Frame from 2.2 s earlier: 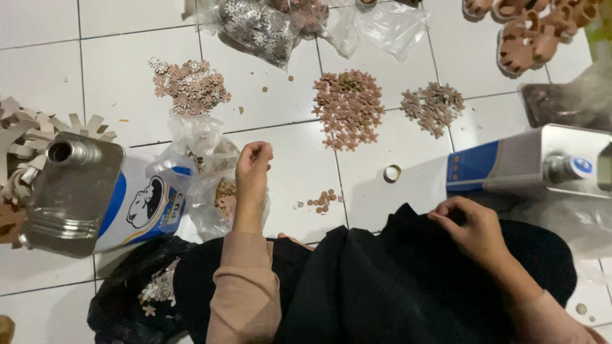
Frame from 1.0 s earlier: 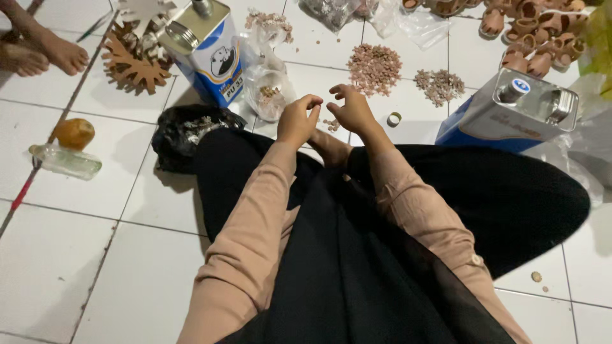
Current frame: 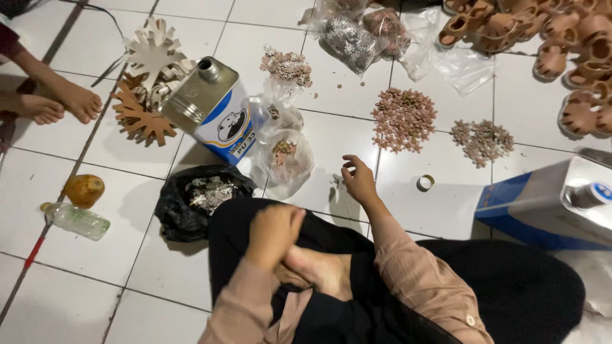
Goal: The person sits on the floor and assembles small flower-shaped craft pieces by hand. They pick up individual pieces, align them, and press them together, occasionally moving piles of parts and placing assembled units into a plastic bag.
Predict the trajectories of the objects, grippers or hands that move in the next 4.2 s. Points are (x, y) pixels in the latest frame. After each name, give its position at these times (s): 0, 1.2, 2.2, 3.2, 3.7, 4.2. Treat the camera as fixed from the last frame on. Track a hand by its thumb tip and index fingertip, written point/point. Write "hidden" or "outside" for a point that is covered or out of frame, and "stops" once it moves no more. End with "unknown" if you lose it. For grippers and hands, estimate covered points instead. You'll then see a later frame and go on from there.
clear plastic bag of pinkish pieces: (286, 161) (325, 151) (354, 151) outside outside (581, 201)
left hand: (299, 208)/(295, 215) (326, 169)/(326, 146) (318, 155)/(328, 153) (285, 132)/(283, 138) unknown
right hand: (343, 170)/(345, 158) (330, 196)/(343, 157) (377, 155)/(357, 150) (604, 219)/outside outside (563, 210)/(588, 195)

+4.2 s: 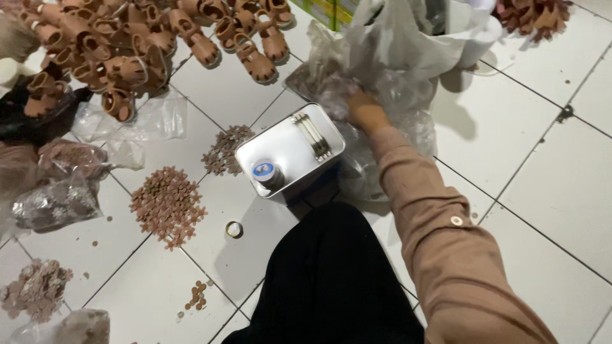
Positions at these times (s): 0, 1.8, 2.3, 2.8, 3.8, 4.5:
clear plastic bag of pinkish pieces: (338, 97) (336, 95) (345, 74) (198, 221) (250, 243) (236, 231)
blue and silver glue tin with blue cap: (291, 155) (489, 195) (428, 221) stops
left hand: (131, 323)/(136, 321) (153, 338)/(158, 330) (148, 342)/(150, 332) (190, 255)/(177, 245) (233, 283)/(221, 282) (207, 274)/(198, 251)
right hand: (342, 109)/(340, 84) (482, 222)/(513, 167) (355, 71)/(364, 58) (206, 214)/(211, 204) (284, 243)/(262, 217) (265, 236)/(223, 191)

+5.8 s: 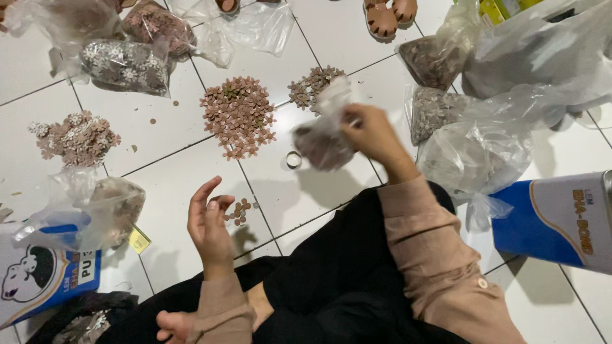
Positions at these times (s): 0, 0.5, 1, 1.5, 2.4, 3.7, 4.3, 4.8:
clear plastic bag of pale flower cutouts: (96, 210) (96, 210) (158, 201) (174, 195) (195, 195) stops
left hand: (215, 202)/(213, 180) (94, 231)/(69, 221) (207, 215)/(192, 210) (173, 198)/(170, 203) (182, 220)/(180, 205) (196, 227)/(180, 195) (197, 223)/(177, 194) (200, 211)/(177, 195)
right hand: (346, 126)/(341, 116) (408, 92)/(439, 52) (293, 161)/(287, 147) (191, 204)/(172, 184) (216, 199)/(204, 198) (221, 184)/(220, 179) (239, 173)/(237, 177) (280, 198)/(282, 194)

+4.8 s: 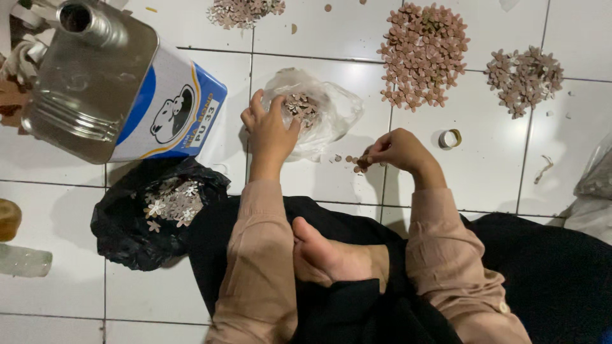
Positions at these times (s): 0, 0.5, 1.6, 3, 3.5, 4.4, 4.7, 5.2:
clear plastic bag of pale flower cutouts: (310, 112) (298, 114) stops
clear plastic bag of brown discs: hidden hidden outside outside (578, 190) (467, 192) (475, 199) (513, 217)
left hand: (296, 127)/(284, 99) (284, 133)/(273, 93) (252, 121)/(253, 104) (290, 146)/(292, 133) (376, 135)/(372, 107) (391, 143)/(396, 136) (388, 144)/(392, 137) (400, 192)/(407, 148)
right hand: (373, 157)/(376, 155) (342, 136)/(344, 126) (562, 107)/(593, 92) outside (461, 138)/(464, 131) (447, 150)/(430, 144) (448, 152)/(434, 151) (442, 165)/(454, 149)

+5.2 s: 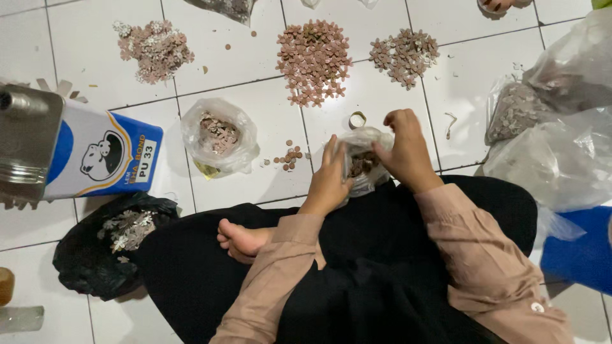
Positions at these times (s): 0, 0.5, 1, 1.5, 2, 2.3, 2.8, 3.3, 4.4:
clear plastic bag of brown discs: (364, 161) (358, 157) (357, 160) (357, 160) (364, 171) (376, 154) stops
handful of small brown discs: hidden hidden (361, 162) (390, 150) (350, 144) (302, 158) (302, 157) (307, 153) (293, 164)
left hand: (349, 182)/(342, 141) (342, 183)/(335, 140) (347, 182)/(337, 137) (349, 184)/(339, 138) (361, 189)/(349, 162) (365, 181)/(359, 170) (359, 190)/(356, 187) (324, 194)/(325, 192) (276, 156)/(267, 144)
right hand: (376, 147)/(382, 131) (354, 179)/(352, 149) (368, 170)/(362, 153) (389, 160)/(386, 144) (352, 158)/(345, 147) (310, 152)/(298, 146) (308, 157)/(300, 145) (341, 143)/(345, 136) (287, 143)/(271, 130)

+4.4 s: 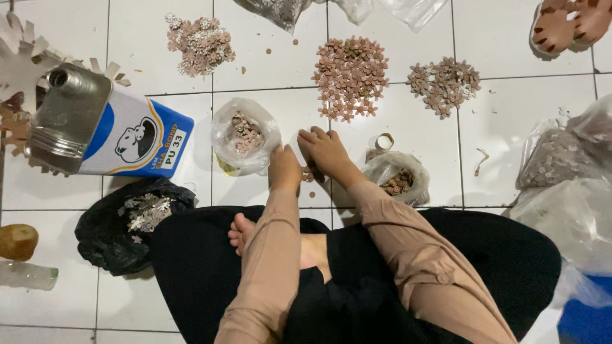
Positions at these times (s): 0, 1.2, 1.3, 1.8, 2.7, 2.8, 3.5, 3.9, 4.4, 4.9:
clear plastic bag of pale flower cutouts: (246, 136) (232, 134) stops
clear plastic bag of brown discs: (397, 179) (397, 179) (397, 179) (397, 179) (374, 176) (374, 174) (564, 88) stops
small round metal cap: (384, 142) (384, 142) (384, 142) (384, 142) (384, 142) (384, 142) (384, 142) (384, 142) (370, 145) (361, 153)
left hand: (296, 162)/(290, 148) (272, 159)/(262, 148) (281, 159)/(275, 148) (299, 177)/(288, 151) (298, 153)/(295, 140) (297, 153)/(295, 141) (308, 161)/(307, 152) (320, 171)/(319, 161) (289, 160)/(287, 147) (218, 158)/(211, 143)
right hand: (309, 151)/(296, 136) (329, 151)/(323, 142) (328, 149)/(322, 142) (326, 168)/(316, 148) (383, 179)/(381, 167) (386, 173)/(386, 166) (579, 105)/(594, 99) (420, 124)/(427, 107) (368, 152)/(362, 131) (360, 165)/(367, 142)

